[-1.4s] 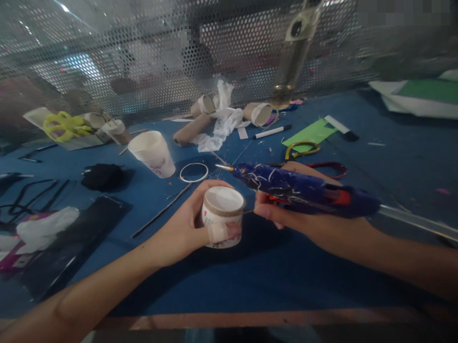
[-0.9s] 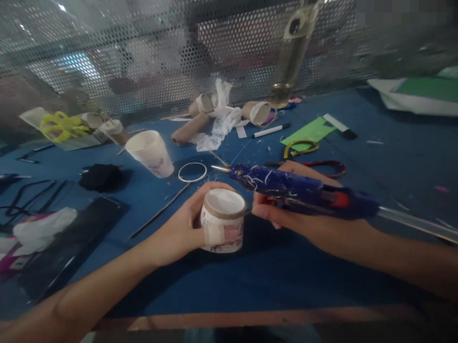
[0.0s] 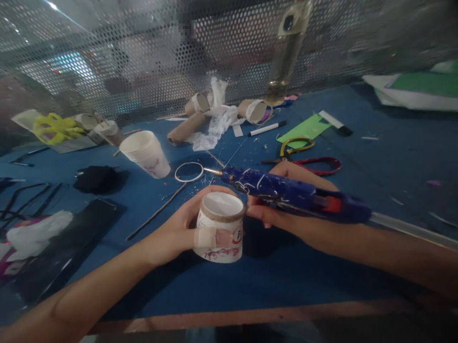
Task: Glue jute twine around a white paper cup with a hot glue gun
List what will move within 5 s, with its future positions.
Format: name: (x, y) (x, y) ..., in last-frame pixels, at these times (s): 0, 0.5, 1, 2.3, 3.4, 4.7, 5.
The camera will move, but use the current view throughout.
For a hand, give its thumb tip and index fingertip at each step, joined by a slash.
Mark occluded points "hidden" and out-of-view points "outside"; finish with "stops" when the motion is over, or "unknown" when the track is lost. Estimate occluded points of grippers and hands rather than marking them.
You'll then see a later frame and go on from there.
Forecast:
white printed paper cup with twine band: (220, 227) (221, 227) (221, 229) (223, 226) (230, 281) (222, 284) (220, 301)
blue hot glue gun: (295, 195) (298, 196) (297, 197) (285, 190) (274, 191) (315, 163) (302, 168)
roll of jute twine: (186, 129) (186, 129) (186, 129) (186, 129) (186, 129) (174, 133) (174, 133)
strand of jute twine: (246, 211) (247, 211) (247, 210) (244, 203) (230, 199) (248, 166) (240, 184)
left hand: (227, 241)/(236, 205) (225, 242)/(237, 204) (227, 239)/(238, 203) (242, 248)/(234, 208) outside/(261, 255) outside/(254, 268) outside/(263, 298)
right hand: (249, 220)/(263, 199) (248, 213)/(264, 201) (245, 213)/(262, 200) (245, 202)/(258, 194) (237, 204)/(249, 198) (255, 183)/(267, 190) unknown

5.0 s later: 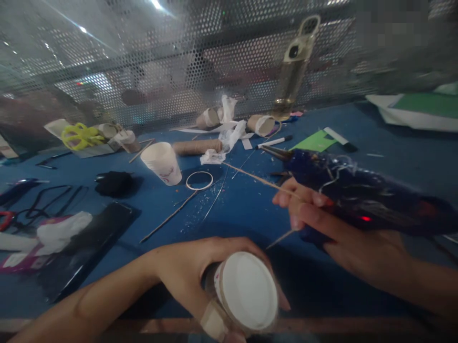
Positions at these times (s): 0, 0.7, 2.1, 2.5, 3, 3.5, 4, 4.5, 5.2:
white printed paper cup with twine band: (242, 294) (245, 326) (227, 235) (226, 228) (230, 253) (241, 279) (252, 302) (249, 315) (236, 335)
blue hot glue gun: (311, 183) (286, 190) (327, 179) (315, 196) (307, 174) (287, 186) (275, 192) (262, 196) (260, 197)
strand of jute twine: (256, 195) (238, 235) (263, 196) (235, 185) (268, 198) (238, 205) (242, 215) (238, 228) (254, 245)
left hand: outside/(279, 295) outside/(280, 337) (228, 272)/(246, 212) (223, 240)/(242, 203) (233, 287)/(251, 227) outside/(265, 260) outside/(282, 294) outside/(303, 336) unknown

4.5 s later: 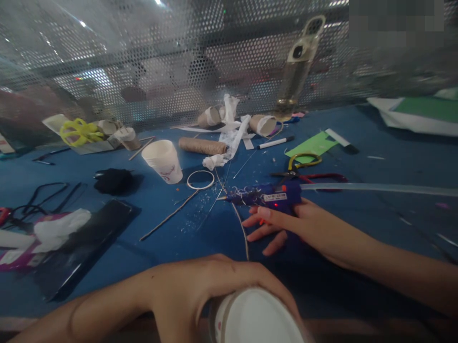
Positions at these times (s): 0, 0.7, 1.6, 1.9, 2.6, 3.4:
white printed paper cup with twine band: (254, 318) (242, 340) (229, 229) (230, 240) (248, 319) (238, 247)
blue hot glue gun: (266, 197) (265, 198) (328, 182) (305, 191) (287, 180) (304, 188)
roll of jute twine: (203, 147) (203, 147) (210, 142) (212, 141) (219, 146) (228, 146)
strand of jute twine: (243, 229) (258, 246) (275, 214) (288, 278) (270, 233) (290, 296)
crumpled white tissue: (215, 161) (215, 161) (225, 160) (226, 161) (228, 173) (246, 175)
right hand: (251, 210)/(248, 221) (259, 208)/(247, 227) (317, 197)/(296, 232) (299, 206)/(284, 239) (276, 187)/(263, 204) (296, 215)/(290, 231)

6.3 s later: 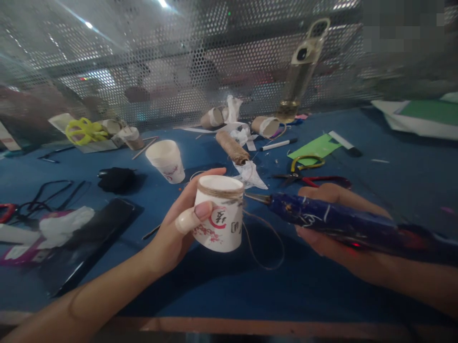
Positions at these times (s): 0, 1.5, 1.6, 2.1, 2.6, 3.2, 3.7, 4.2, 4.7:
blue hot glue gun: (354, 227) (351, 245) (350, 245) (349, 242) (348, 243) (346, 247) (348, 248) (349, 243) (354, 252)
left hand: (207, 200)/(224, 172) (221, 211)/(223, 173) (221, 211)/(223, 173) (218, 212)/(222, 172) (221, 214)/(223, 173) (219, 212)/(228, 176) (213, 215)/(221, 182) (210, 207)/(227, 183) (209, 208)/(229, 180)
right hand: (293, 221)/(319, 230) (294, 233)/(310, 239) (293, 232)/(308, 236) (297, 228)/(313, 236) (292, 233)/(308, 235) (294, 233)/(307, 236) (293, 233)/(310, 236) (294, 234)/(314, 238) (300, 237)/(316, 243)

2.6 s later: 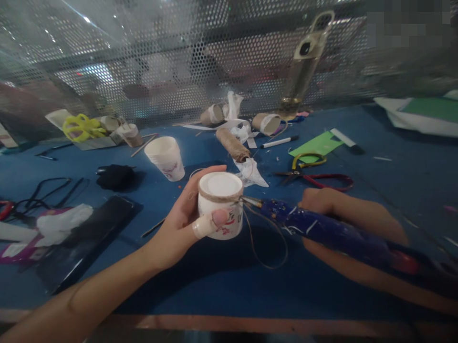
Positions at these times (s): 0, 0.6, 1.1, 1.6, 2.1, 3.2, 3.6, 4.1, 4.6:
white printed paper cup with twine band: (220, 206) (219, 208) (220, 212) (221, 212) (222, 214) (239, 220) (244, 218) (245, 218) (241, 216)
blue hot glue gun: (354, 242) (352, 245) (355, 247) (355, 242) (360, 251) (325, 195) (320, 197) (327, 202) (341, 195)
strand of jute twine: (282, 263) (281, 262) (283, 262) (286, 262) (286, 263) (283, 238) (273, 219) (272, 216) (272, 210)
left hand: (222, 211)/(225, 170) (220, 209)/(229, 172) (214, 212)/(222, 179) (211, 204)/(228, 180) (210, 205)/(230, 177) (237, 215)/(242, 186) (250, 214)/(246, 188) (255, 214)/(245, 188) (249, 212)/(245, 189)
right hand: (295, 232)/(312, 233) (296, 231)/(311, 234) (296, 231)/(314, 235) (297, 232)/(318, 236) (303, 235)/(321, 241) (269, 213)/(283, 207) (268, 220)/(281, 202) (269, 218)/(286, 209) (275, 207)/(284, 209)

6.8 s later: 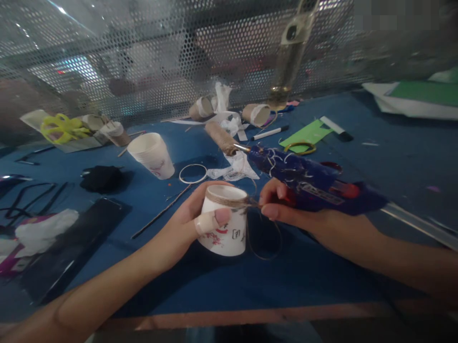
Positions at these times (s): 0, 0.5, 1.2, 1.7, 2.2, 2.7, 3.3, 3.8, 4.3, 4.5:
white printed paper cup with twine band: (223, 220) (223, 221) (223, 221) (223, 221) (222, 218) (223, 219) (227, 223) (231, 225) (234, 225) (235, 227)
blue hot glue gun: (315, 182) (337, 190) (340, 219) (345, 214) (316, 185) (311, 182) (313, 180) (312, 180) (313, 182) (314, 184)
left hand: (231, 207)/(232, 190) (232, 202)/(234, 193) (234, 200)/(235, 194) (232, 202)/(235, 196) (232, 204)/(231, 191) (231, 206)/(232, 192) (235, 210)/(235, 193) (233, 212)/(238, 193) (236, 214)/(240, 194) (237, 215)/(242, 196)
right hand: (256, 202)/(275, 208) (260, 203)/(290, 206) (270, 216)/(290, 217) (274, 211)/(298, 215) (257, 198)/(278, 208) (255, 200)/(277, 212) (254, 202)/(283, 209) (257, 203)/(284, 211) (260, 202)/(283, 210) (259, 204)/(279, 212)

